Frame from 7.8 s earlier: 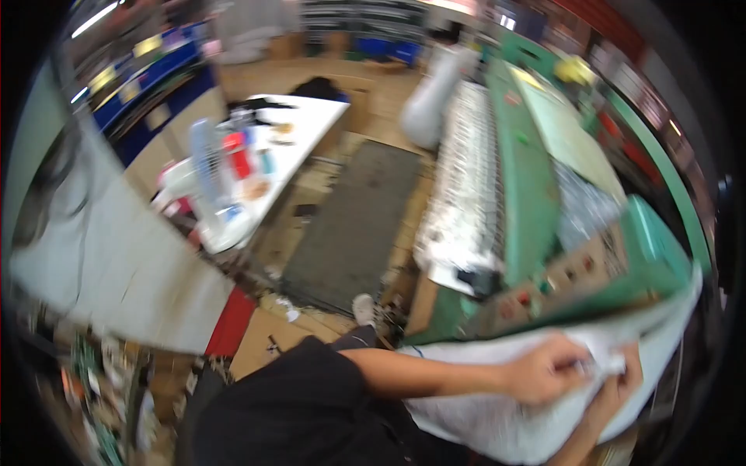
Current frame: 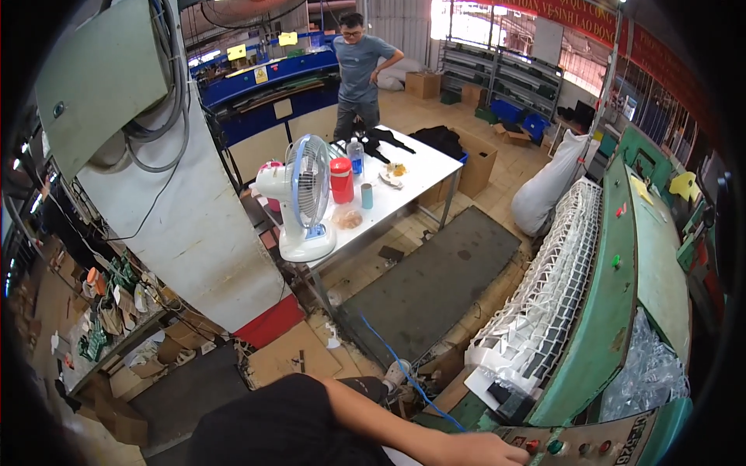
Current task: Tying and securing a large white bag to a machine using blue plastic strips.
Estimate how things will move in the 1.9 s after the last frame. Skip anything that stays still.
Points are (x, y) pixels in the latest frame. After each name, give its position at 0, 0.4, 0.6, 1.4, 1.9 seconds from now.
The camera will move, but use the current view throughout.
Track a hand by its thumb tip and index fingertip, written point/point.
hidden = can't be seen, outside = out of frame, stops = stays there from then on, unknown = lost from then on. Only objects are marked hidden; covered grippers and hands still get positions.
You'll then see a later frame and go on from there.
large white woven bag: (399, 458) (447, 465) outside outside outside
blue plastic strip: (414, 382) (442, 457) (426, 460) outside outside

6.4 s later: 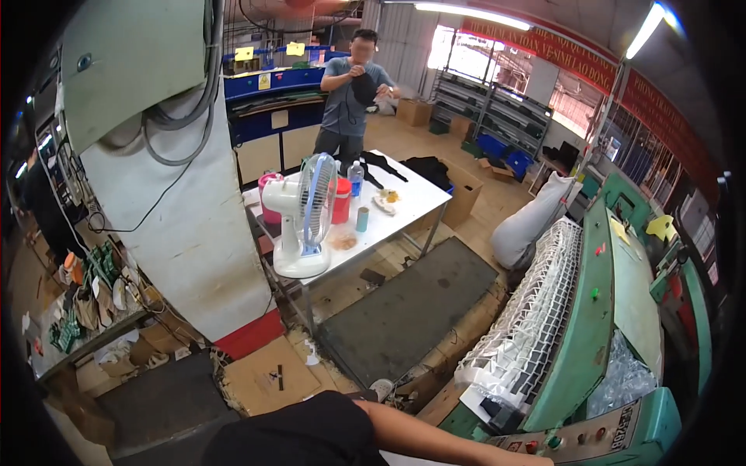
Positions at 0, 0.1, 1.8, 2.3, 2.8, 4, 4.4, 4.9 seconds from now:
large white woven bag: (402, 460) (392, 462) hidden hidden hidden outside outside outside
left hand: outside outside outside outside (541, 455)/(543, 455) outside outside outside

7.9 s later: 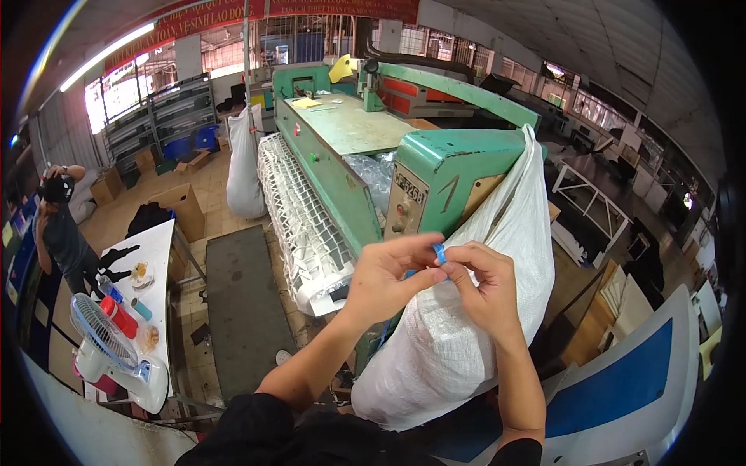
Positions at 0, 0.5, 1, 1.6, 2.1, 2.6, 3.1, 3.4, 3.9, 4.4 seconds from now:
large white woven bag: (455, 326) (413, 363) (392, 367) (395, 362) (408, 350) (419, 360) (407, 372) (403, 370) (419, 358) (428, 358)
blue plastic strip: (439, 253) (435, 252) (436, 256) (413, 287) (437, 257) (464, 255) (452, 261) (454, 241) (454, 245) (466, 241)
left hand: (439, 273)/(443, 259) (432, 262)/(431, 240) (424, 276)/(424, 237) (417, 279)/(406, 251) (402, 270)/(399, 260) (419, 254)/(422, 264) (409, 289)/(404, 297) (425, 272)/(426, 275) (437, 288)/(443, 243) (445, 273)/(457, 274)
right hand: (446, 265)/(444, 258) (447, 259)/(446, 252) (448, 259)/(444, 259) (444, 260)/(437, 262) (471, 254)/(465, 251) (488, 242)/(475, 236) (488, 270)/(485, 262) (493, 248)/(489, 243) (494, 236)/(494, 227) (511, 243)/(504, 246)

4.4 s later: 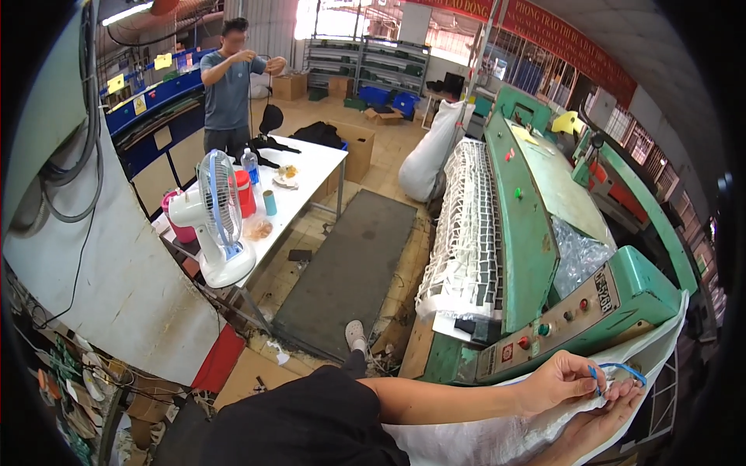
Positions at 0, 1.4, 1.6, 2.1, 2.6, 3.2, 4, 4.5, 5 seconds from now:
large white woven bag: (519, 437) (518, 438) (522, 433) (527, 429) (531, 417) (530, 420) (543, 396) (554, 406) (553, 408)
blue plastic strip: (614, 366) (590, 355) (590, 347) (595, 356) (581, 371) (595, 373) (593, 364) (570, 379) (547, 394)
left hand: (594, 383)/(596, 388) (587, 364)/(589, 355) (587, 357)/(589, 346) (578, 364)/(591, 350) (575, 371)/(575, 371) (588, 376)/(584, 372) (578, 347)/(584, 338) (607, 328)/(600, 350) (592, 345)/(578, 365)
right hand: (632, 387)/(626, 386) (591, 380)/(596, 371) (593, 371)/(595, 364) (592, 372)/(594, 361) (591, 374)/(593, 377) (592, 375)/(599, 367) (606, 379)/(608, 378) (629, 390)/(630, 385) (609, 410)/(615, 412)

